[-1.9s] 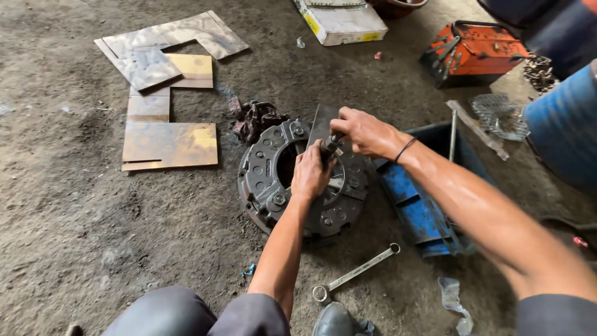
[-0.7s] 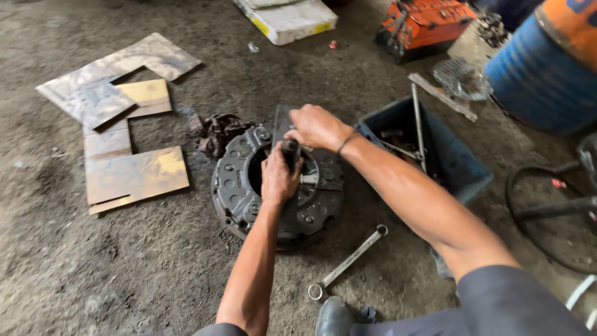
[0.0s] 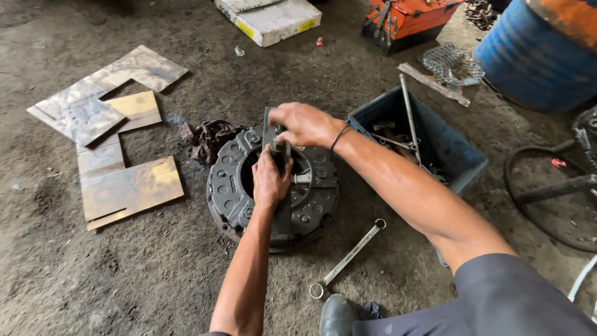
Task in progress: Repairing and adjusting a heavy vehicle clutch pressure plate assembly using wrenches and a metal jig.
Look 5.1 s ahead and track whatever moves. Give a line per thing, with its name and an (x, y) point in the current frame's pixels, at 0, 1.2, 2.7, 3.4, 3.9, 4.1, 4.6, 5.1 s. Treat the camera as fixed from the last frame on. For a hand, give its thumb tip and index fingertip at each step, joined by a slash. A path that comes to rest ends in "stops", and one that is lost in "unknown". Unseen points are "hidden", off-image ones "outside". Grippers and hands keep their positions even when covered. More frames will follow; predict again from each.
right hand: (275, 141)/(273, 121) (276, 142)/(284, 126) (275, 142)/(274, 128) (269, 139)/(283, 122) (267, 136)/(285, 120) (275, 140)/(278, 127) (284, 139)/(275, 130) (274, 142)/(269, 127)

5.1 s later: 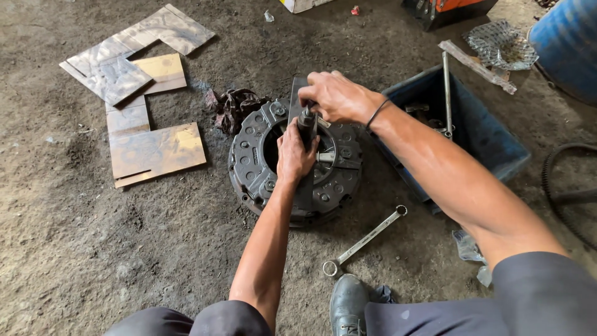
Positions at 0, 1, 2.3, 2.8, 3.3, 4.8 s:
left hand: (318, 138)/(296, 115) (318, 139)/(296, 116) (320, 139)/(302, 122) (320, 144)/(299, 123) (317, 140)/(292, 120) (311, 149)/(289, 126)
right hand: (308, 114)/(304, 99) (303, 112)/(316, 93) (311, 111)/(310, 95) (307, 116)/(301, 100) stops

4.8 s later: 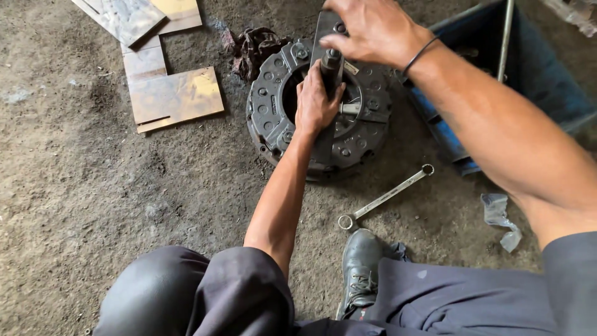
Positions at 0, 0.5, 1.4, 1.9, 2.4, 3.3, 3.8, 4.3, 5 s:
dark steel spacer sleeve: (330, 69) (333, 62) (332, 66) (332, 66) (331, 66) (330, 69) (347, 8) (419, 115) (404, 174)
left hand: (342, 85)/(318, 56) (344, 83)/(318, 53) (346, 79)/(321, 49) (346, 78)/(320, 50) (345, 78)/(321, 49) (342, 73)/(322, 48) (362, 20)/outside (423, 132)/(417, 113) (387, 183)/(380, 171)
right hand: (330, 41)/(338, 16) (332, 36)/(341, 12) (339, 35)/(342, 12) (341, 35)/(331, 6) (347, 31)/(336, 14) (331, 62)/(334, 39) outside (431, 97)/(449, 86) (403, 169)/(414, 164)

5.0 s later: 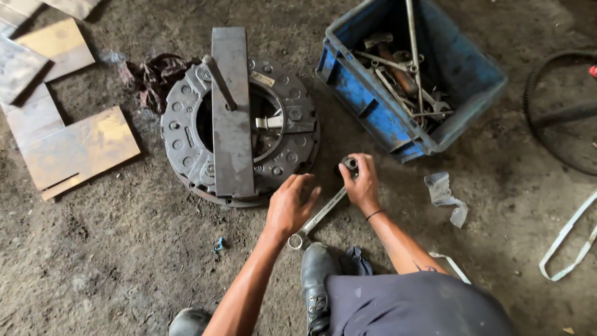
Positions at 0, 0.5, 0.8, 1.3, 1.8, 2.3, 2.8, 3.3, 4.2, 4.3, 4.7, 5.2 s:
flat steel bar with centre hole: (232, 112) (232, 112) (220, 105) (232, 117) (236, 109) (195, 34) (114, 199) (148, 219) stops
dark steel spacer sleeve: hidden hidden hidden hidden hidden hidden (228, 190) (228, 190) (221, 188) (229, 187) (308, 203) (327, 199)
left hand: (319, 190)/(312, 177) (304, 187)/(298, 172) (236, 157)/(191, 143) (220, 182)/(226, 186) (219, 182)/(224, 185) (155, 174)/(167, 176) (132, 290)/(154, 286) (48, 299)/(53, 295) (186, 197)/(177, 193) (185, 199)/(177, 194) (192, 197)/(184, 194) (243, 191)/(206, 168)
right hand: (341, 165)/(351, 157) (345, 173)/(364, 153) (364, 200)/(365, 178) (251, 65)/(260, 76) (235, 31)/(244, 60) outside (30, 148)/(77, 145) (28, 173)/(51, 159) (225, 195)/(207, 174) (235, 195)/(220, 179) (311, 204)/(293, 195) (311, 180)/(307, 164)

